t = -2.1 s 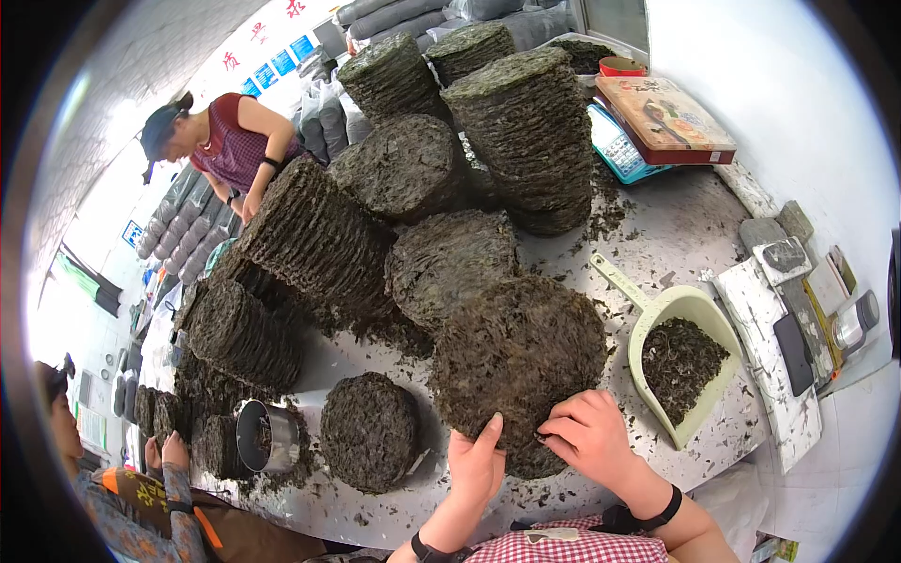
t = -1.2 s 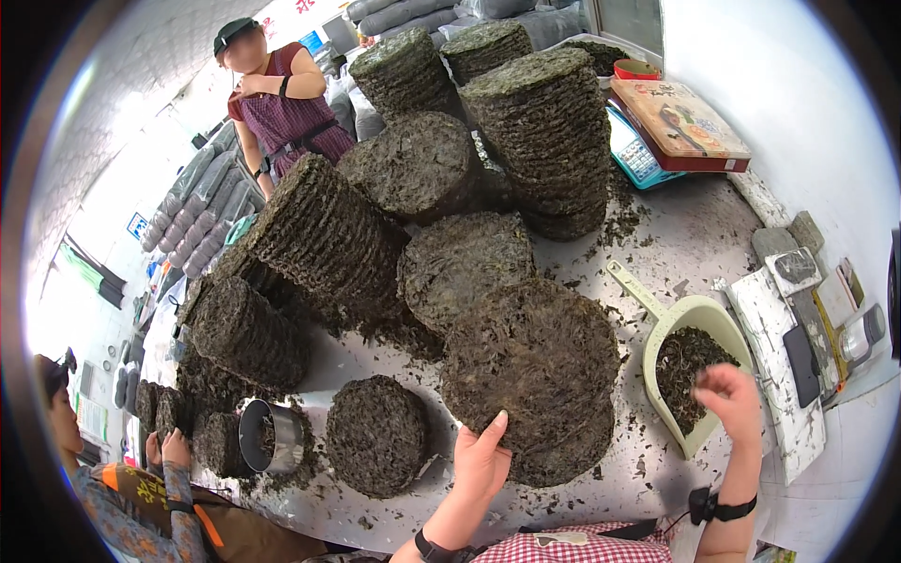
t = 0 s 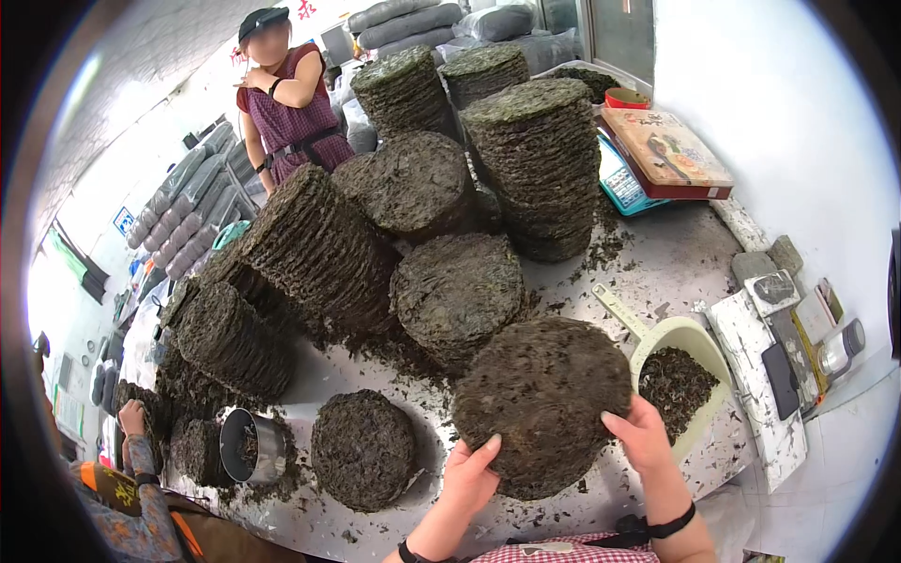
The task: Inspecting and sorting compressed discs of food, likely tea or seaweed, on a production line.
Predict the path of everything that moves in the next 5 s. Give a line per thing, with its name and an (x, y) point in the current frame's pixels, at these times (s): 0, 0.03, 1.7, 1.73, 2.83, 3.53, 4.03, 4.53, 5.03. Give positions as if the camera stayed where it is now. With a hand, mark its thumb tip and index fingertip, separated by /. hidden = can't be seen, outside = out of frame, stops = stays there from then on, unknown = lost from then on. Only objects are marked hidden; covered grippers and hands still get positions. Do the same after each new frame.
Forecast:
dark round seaweed disc: (542, 390) (537, 390) (512, 407) (511, 408) (560, 369) (606, 339) (576, 342) (556, 347) (558, 364)
left hand: (489, 440)/(490, 417) (487, 442)/(489, 418) (456, 435)/(458, 410) (456, 437)/(461, 413) (528, 408)/(527, 390) (570, 374)/(572, 355) (523, 371)/(534, 359) (523, 395)/(519, 375) (532, 416)/(527, 393)
right hand: (610, 419)/(610, 387) (599, 417)/(595, 388) (587, 423)/(595, 383) (587, 423)/(595, 383) (594, 392)/(597, 390) (632, 396)/(642, 389) (698, 389)/(704, 381) (615, 403)/(623, 392) (567, 388)/(575, 381)

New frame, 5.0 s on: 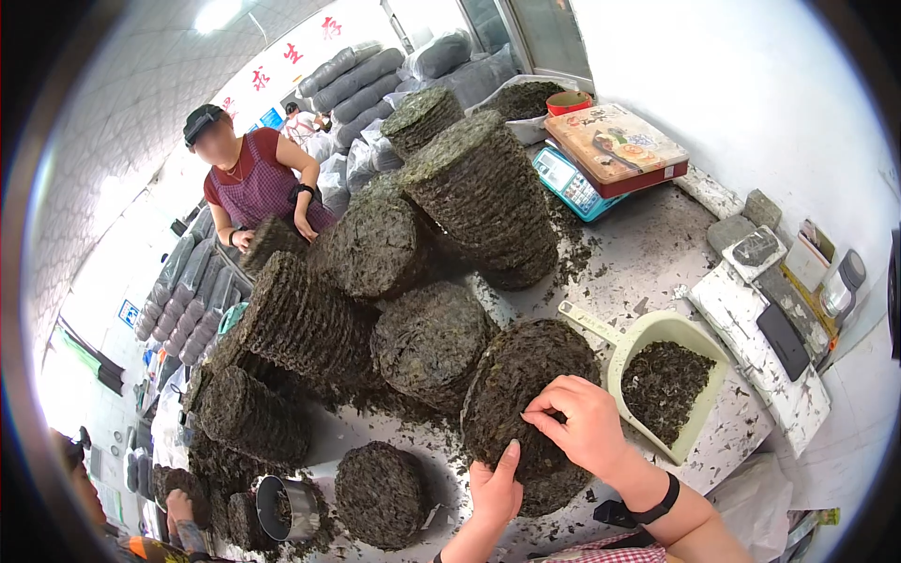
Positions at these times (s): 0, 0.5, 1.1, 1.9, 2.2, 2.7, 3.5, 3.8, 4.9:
dark round seaweed disc: (529, 394) (531, 390) (515, 401) (530, 412) (526, 421) (523, 422) (506, 407) (509, 404) (502, 407)
left hand: (513, 446)/(505, 426) (490, 429)/(489, 413) (505, 453)/(502, 435) (496, 447)/(491, 427) (498, 456)/(493, 436) (491, 454)/(489, 435) (462, 446)/(462, 428) (477, 450)/(473, 431) (463, 451)/(458, 431)
right hand: (534, 417)/(540, 409) (658, 389)/(661, 384) (528, 426)/(529, 418) (542, 429)/(546, 421) (533, 420)/(539, 412) (528, 423)/(533, 417) (673, 378)/(677, 370) (543, 444)/(546, 433) (634, 439)/(640, 431)

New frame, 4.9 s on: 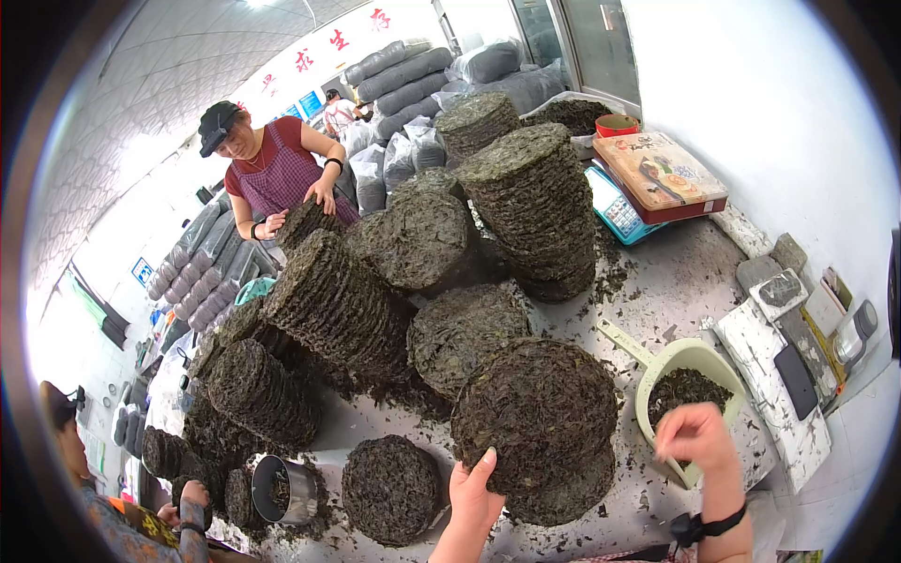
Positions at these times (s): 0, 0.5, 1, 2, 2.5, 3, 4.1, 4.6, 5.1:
dark round seaweed disc: (534, 412) (540, 433) (525, 441) (514, 406) (519, 407) (519, 413) (518, 446) (521, 421) (528, 419)
left hand: (491, 452)/(486, 432) (486, 465)/(478, 436) (498, 446)/(492, 408) (443, 423)/(437, 401) (449, 432)/(443, 414) (452, 448)/(449, 417) (490, 442)/(489, 416) (506, 451)/(477, 402) (476, 433)/(456, 401)
right hand: (661, 451)/(666, 445) (601, 423)/(624, 401) (568, 435)/(575, 409) (697, 400)/(702, 393) (586, 414)/(584, 382) (582, 410)/(580, 382) (552, 419)/(564, 394) (509, 441)/(511, 434) (642, 449)/(646, 449)

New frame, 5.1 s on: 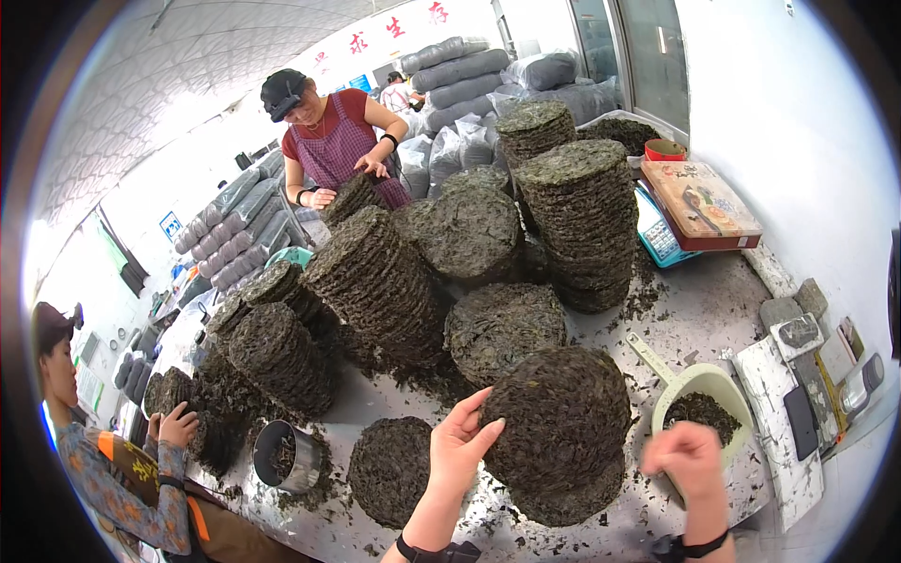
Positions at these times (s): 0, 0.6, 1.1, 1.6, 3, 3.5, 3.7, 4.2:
dark round seaweed disc: (555, 417) (556, 413) (553, 410) (548, 416) (537, 408) (555, 388) (534, 403) (529, 403)
left hand: (502, 424)/(488, 390) (489, 422)/(481, 400) (485, 431)/(479, 404) (491, 435)/(486, 414) (488, 438)/(475, 408) (490, 437)/(466, 399) (529, 483)/(512, 432) (494, 456)/(494, 436)
right hand: (658, 458)/(661, 459) (621, 419)/(617, 392) (618, 421)/(618, 395) (612, 425)/(613, 397) (603, 425)/(602, 395) (615, 416)/(616, 391) (586, 458)/(591, 437) (596, 436)/(615, 400)

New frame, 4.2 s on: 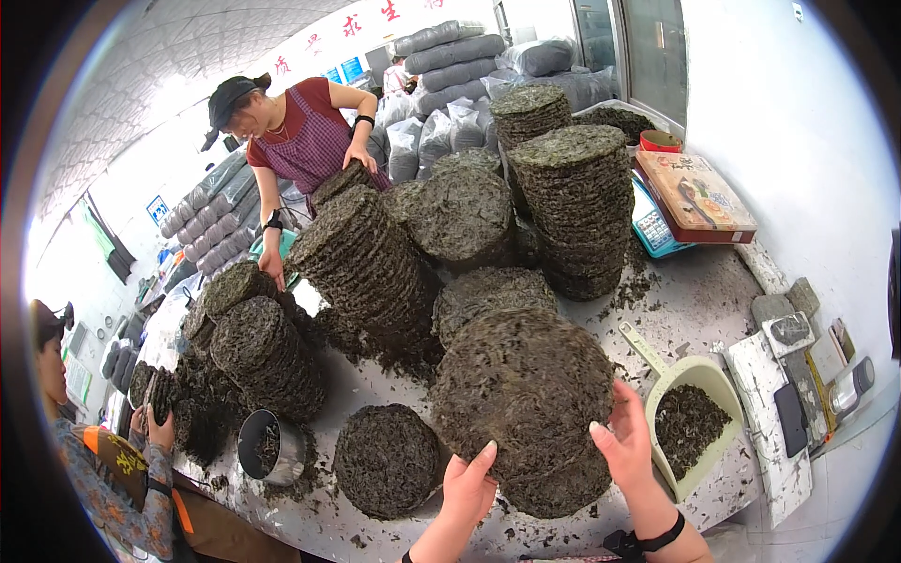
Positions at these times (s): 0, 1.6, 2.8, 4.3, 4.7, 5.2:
dark round seaweed disc: (522, 393) (385, 459) stops
dark round seaweed disc: (556, 490) (556, 490) (542, 457) (547, 414) (534, 406) (535, 434)
left hand: (487, 447)/(486, 426) (332, 486)/(299, 465) (496, 468)/(485, 444) (479, 417)/(475, 396) (472, 424)/(474, 399) (475, 440)/(464, 414)
right hand: (593, 428)/(612, 391) (609, 459)/(614, 434) (600, 465)/(613, 431) (602, 428)/(592, 415) (602, 423)/(595, 410) (607, 465)/(581, 449)

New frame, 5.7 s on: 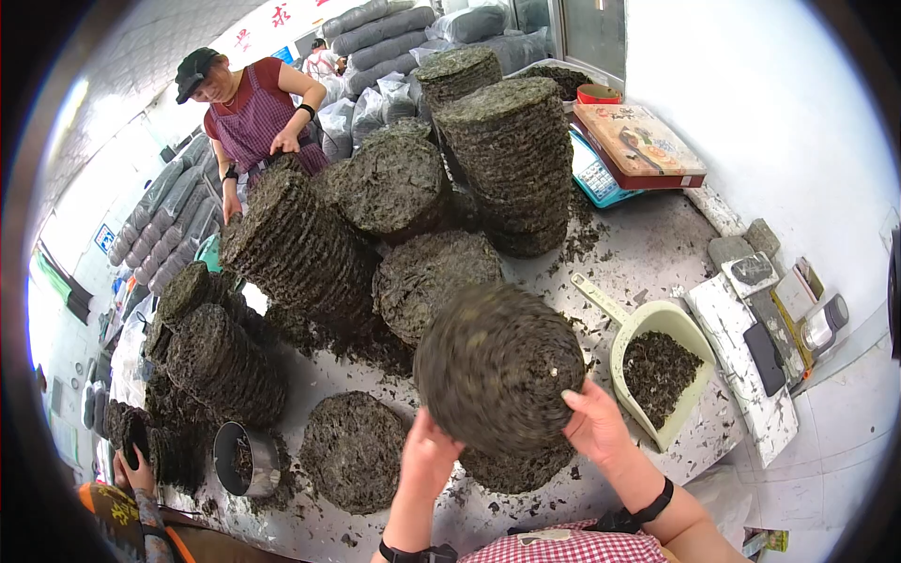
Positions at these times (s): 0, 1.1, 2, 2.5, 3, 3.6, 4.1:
dark round seaweed disc: (500, 369) (609, 324) (578, 325) (582, 334) (519, 365) (352, 433) (337, 430)
dark round seaweed disc: (517, 467) (517, 467) (517, 467) (517, 467) (517, 467) (517, 467) (509, 429)
left hand: (441, 426)/(446, 394) (604, 393)/(601, 375) (565, 402)/(567, 376) (561, 403)/(558, 386) (485, 427)/(463, 396) (390, 487)/(365, 455) (486, 476)/(444, 436)
right hand: (565, 395)/(557, 374) (639, 366)/(644, 362) (616, 354)/(624, 352) (641, 370)/(637, 346) (608, 400)/(611, 369) (560, 442)/(582, 396) (556, 443)/(570, 407)

